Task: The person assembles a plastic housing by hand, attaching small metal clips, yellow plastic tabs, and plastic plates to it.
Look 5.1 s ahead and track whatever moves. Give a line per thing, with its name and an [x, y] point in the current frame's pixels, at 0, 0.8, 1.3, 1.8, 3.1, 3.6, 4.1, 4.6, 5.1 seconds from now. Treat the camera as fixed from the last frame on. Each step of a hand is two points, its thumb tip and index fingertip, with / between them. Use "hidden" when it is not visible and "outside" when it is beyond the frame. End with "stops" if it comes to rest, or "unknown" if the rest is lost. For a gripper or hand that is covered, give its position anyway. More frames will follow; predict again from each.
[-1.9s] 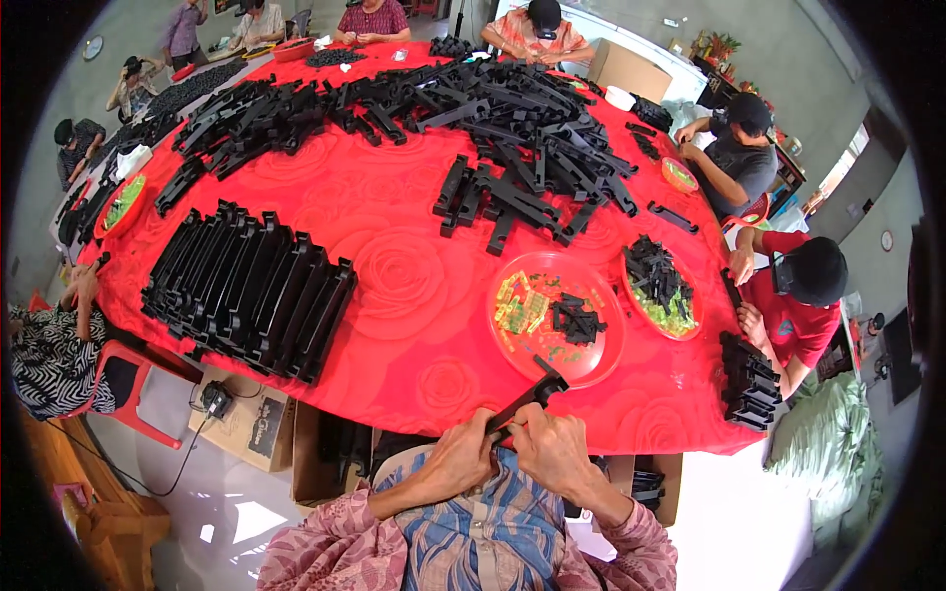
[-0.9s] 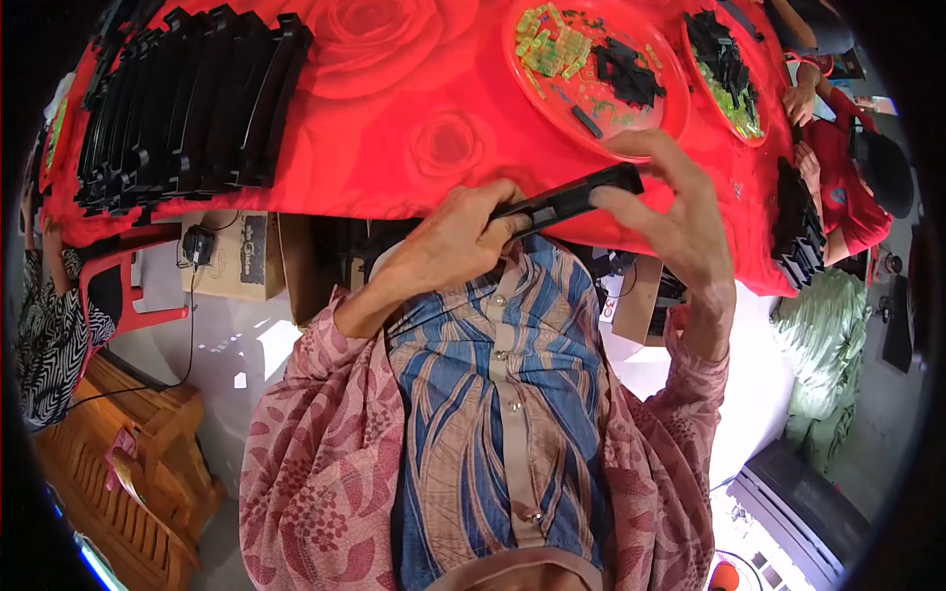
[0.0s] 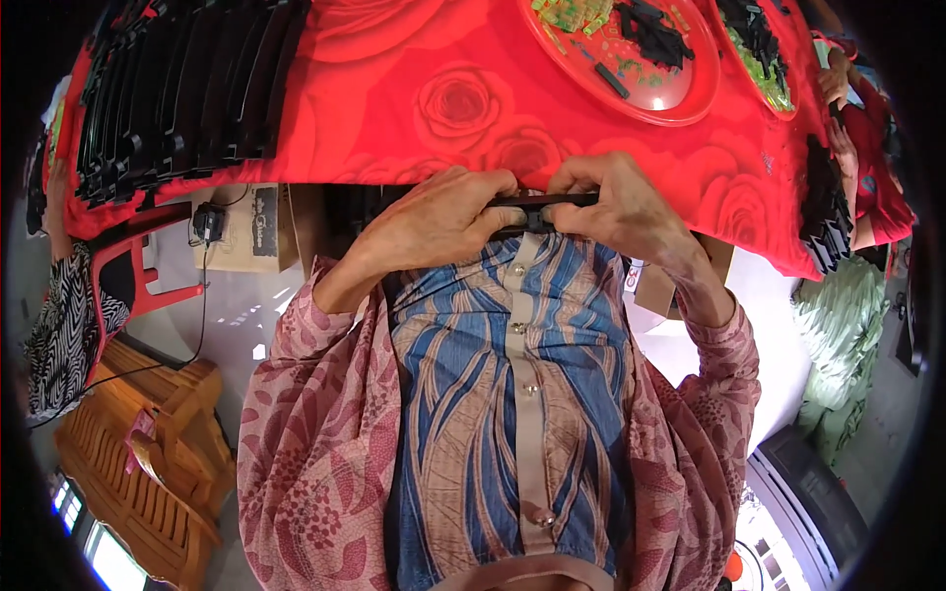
long black plastic housing: [532, 207] [530, 219] [527, 226] [526, 219] [522, 223] [514, 223] [511, 218] [513, 224] [511, 217]
left hand: [515, 215]/[505, 203] [512, 225]/[509, 211] [502, 238]/[505, 219] [509, 230]/[507, 213] [492, 240]/[497, 216] [500, 236]/[496, 218] [497, 230]/[499, 217] [499, 239]/[490, 221] [497, 226]/[500, 205]
right hand: [558, 217]/[561, 210] [546, 234]/[555, 220] [546, 242]/[550, 227] [550, 233]/[552, 218] [546, 234]/[538, 213] [548, 229]/[533, 210] [537, 224]/[527, 206] [536, 234]/[523, 210] [531, 226]/[524, 203]

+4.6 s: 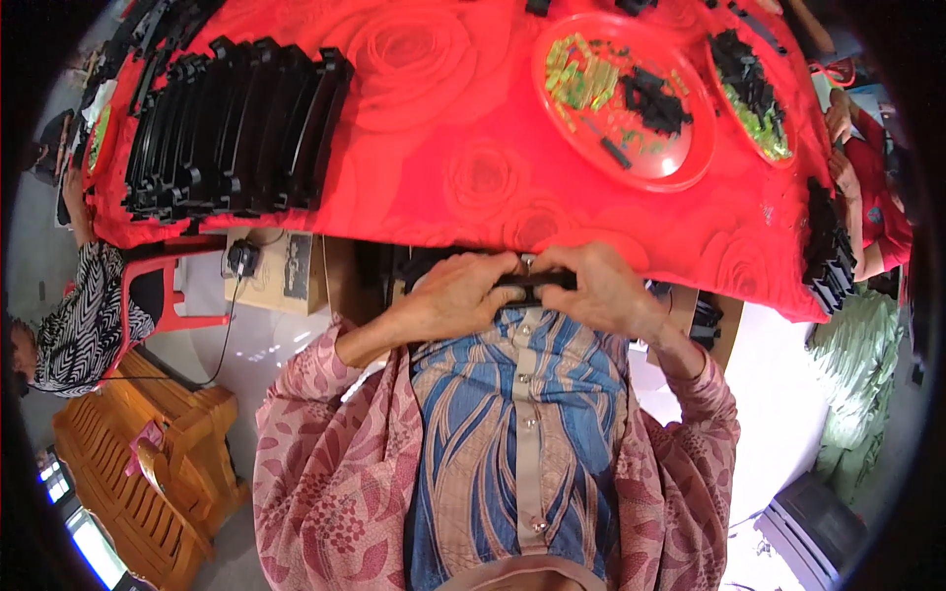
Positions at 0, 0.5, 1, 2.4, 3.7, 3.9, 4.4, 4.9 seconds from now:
long black plastic housing: [528, 284] [526, 277] [522, 277] [525, 280] [508, 277] [509, 273] [511, 285] [557, 219]
left hand: [515, 296]/[508, 280] [514, 285]/[517, 266] [503, 290]/[512, 270] [502, 286]/[509, 264] [486, 288]/[490, 267] [487, 284]/[491, 263] [482, 291]/[492, 269] [540, 218]/[552, 170]
right hand: [547, 292]/[537, 271] [543, 285]/[538, 265] [535, 293]/[545, 271] [536, 300]/[541, 278] [536, 299]/[551, 276] [537, 298]/[550, 276] [534, 306]/[546, 289] [592, 253]/[602, 235]

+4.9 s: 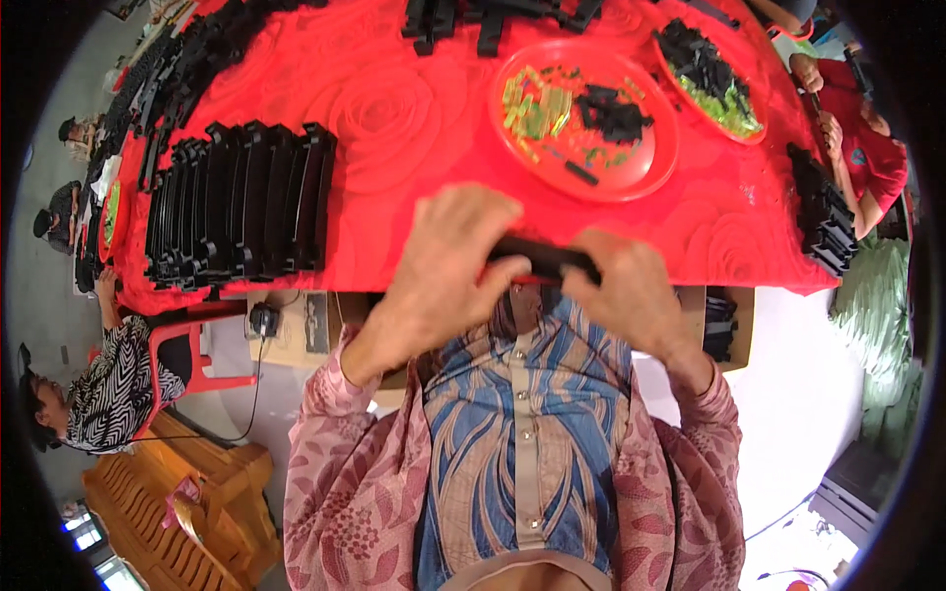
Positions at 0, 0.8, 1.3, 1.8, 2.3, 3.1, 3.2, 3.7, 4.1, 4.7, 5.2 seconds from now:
long black plastic housing: [529, 256] [520, 232] [516, 237] [508, 231] [504, 235] [508, 236] [509, 236] [509, 239] [505, 240] stops
left hand: [511, 258]/[512, 213] [487, 245]/[483, 214] [493, 246]/[491, 216] [508, 253]/[506, 213] [493, 241]/[503, 212] [507, 262]/[513, 224] [508, 262]/[511, 221] [506, 246]/[509, 210] [498, 248]/[497, 207] [505, 261]/[499, 236] [513, 265]/[502, 230]
right hand: [569, 280]/[577, 261] [573, 255]/[578, 239] [564, 262]/[562, 237] [545, 265]/[549, 246] [527, 262]/[512, 222] [528, 267]/[515, 241] [528, 270]/[514, 238] [537, 257]/[528, 218] [549, 258]/[552, 236] [531, 270]/[537, 235] [530, 270]/[534, 248]

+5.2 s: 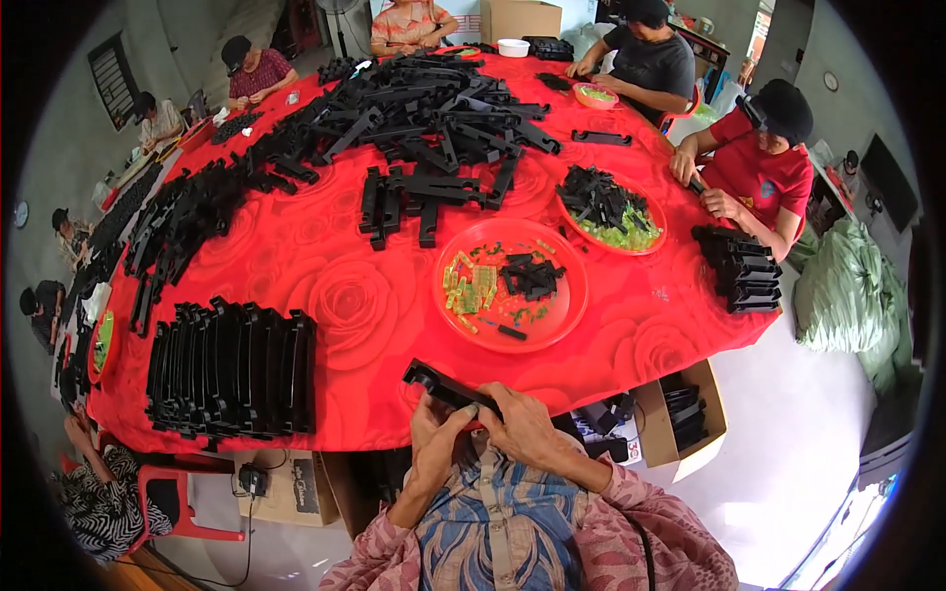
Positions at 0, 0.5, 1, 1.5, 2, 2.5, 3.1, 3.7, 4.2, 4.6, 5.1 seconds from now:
long black plastic housing: [458, 394] [453, 386] [450, 393] [447, 396] [438, 404] [435, 397] [437, 401] [428, 391] [426, 391] [418, 398] [457, 392]
left hand: [470, 409]/[457, 384] [457, 399]/[455, 384] [437, 380]/[452, 370] [430, 381]/[451, 371] [415, 374]/[440, 370] [407, 372]/[430, 371] [412, 376]/[431, 376] [393, 368]/[428, 371] [390, 368]/[428, 372] [367, 375]/[424, 382] [433, 395]/[464, 380]
right hand: [485, 410]/[485, 393] [468, 408]/[464, 399] [464, 395]/[458, 372] [453, 397]/[445, 364] [443, 399]/[430, 364] [435, 387]/[423, 360] [438, 406]/[416, 372] [448, 424]/[434, 401] [444, 435]/[438, 402] [463, 426]/[450, 400] [485, 406]/[475, 371]

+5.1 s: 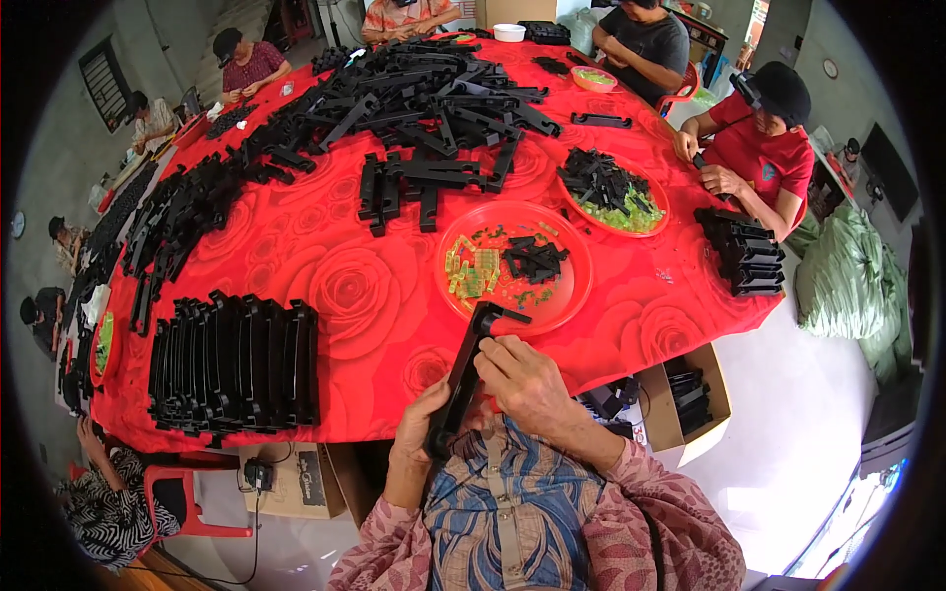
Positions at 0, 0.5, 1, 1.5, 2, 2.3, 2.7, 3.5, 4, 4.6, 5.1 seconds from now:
left hand: [439, 383]/[469, 367] [460, 377]/[483, 370] [458, 375]/[478, 371] [464, 377]/[483, 370] [467, 381]/[482, 367] [463, 383]/[478, 367] [464, 385]/[474, 366] [455, 379]/[470, 361] stops
right hand: [492, 392]/[481, 357] [488, 362]/[489, 348] [483, 373]/[475, 353] [489, 368]/[480, 353] [488, 369]/[480, 346] [483, 368]/[474, 350] [483, 372]/[474, 355] [478, 389]/[467, 361] [479, 386]/[469, 358] [479, 369]/[472, 354] [480, 364]/[468, 345]

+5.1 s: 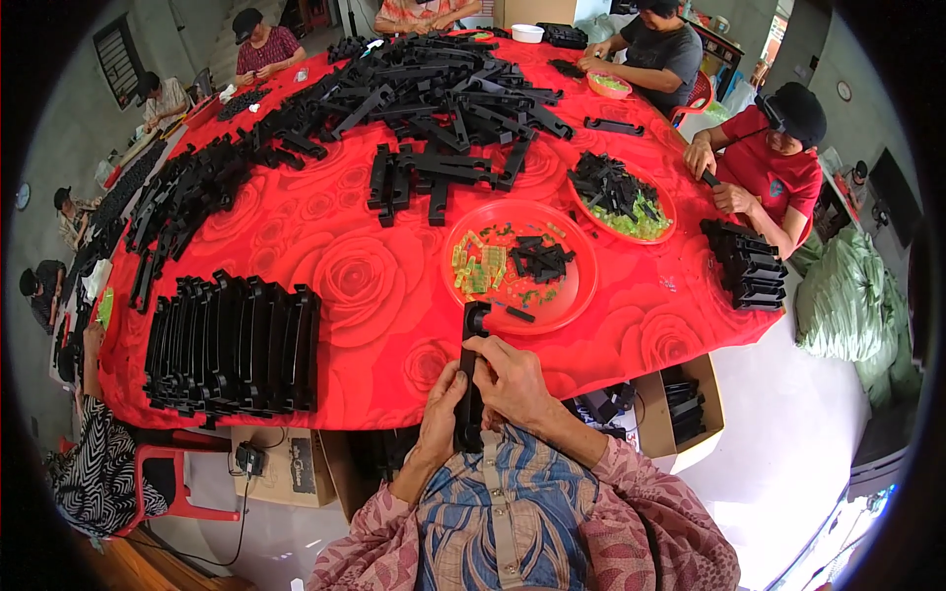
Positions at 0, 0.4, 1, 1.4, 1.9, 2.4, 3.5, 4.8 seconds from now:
long black plastic housing: [470, 378] [470, 380] [467, 377] [470, 372] [470, 372] [482, 374] [157, 334] hidden
left hand: [460, 371]/[476, 366] [459, 373]/[476, 366] [475, 385]/[473, 366] [473, 373]/[482, 353] [460, 369]/[483, 356] [491, 379]/[494, 356] [150, 331]/[151, 324] [437, 344]/[449, 349]
right hand: [480, 362]/[470, 342] [483, 365]/[478, 346] [514, 343]/[512, 348] [515, 342]/[514, 344] [515, 342]/[514, 342] [521, 339]/[520, 343] [518, 334]/[521, 340] [505, 349]/[506, 348]

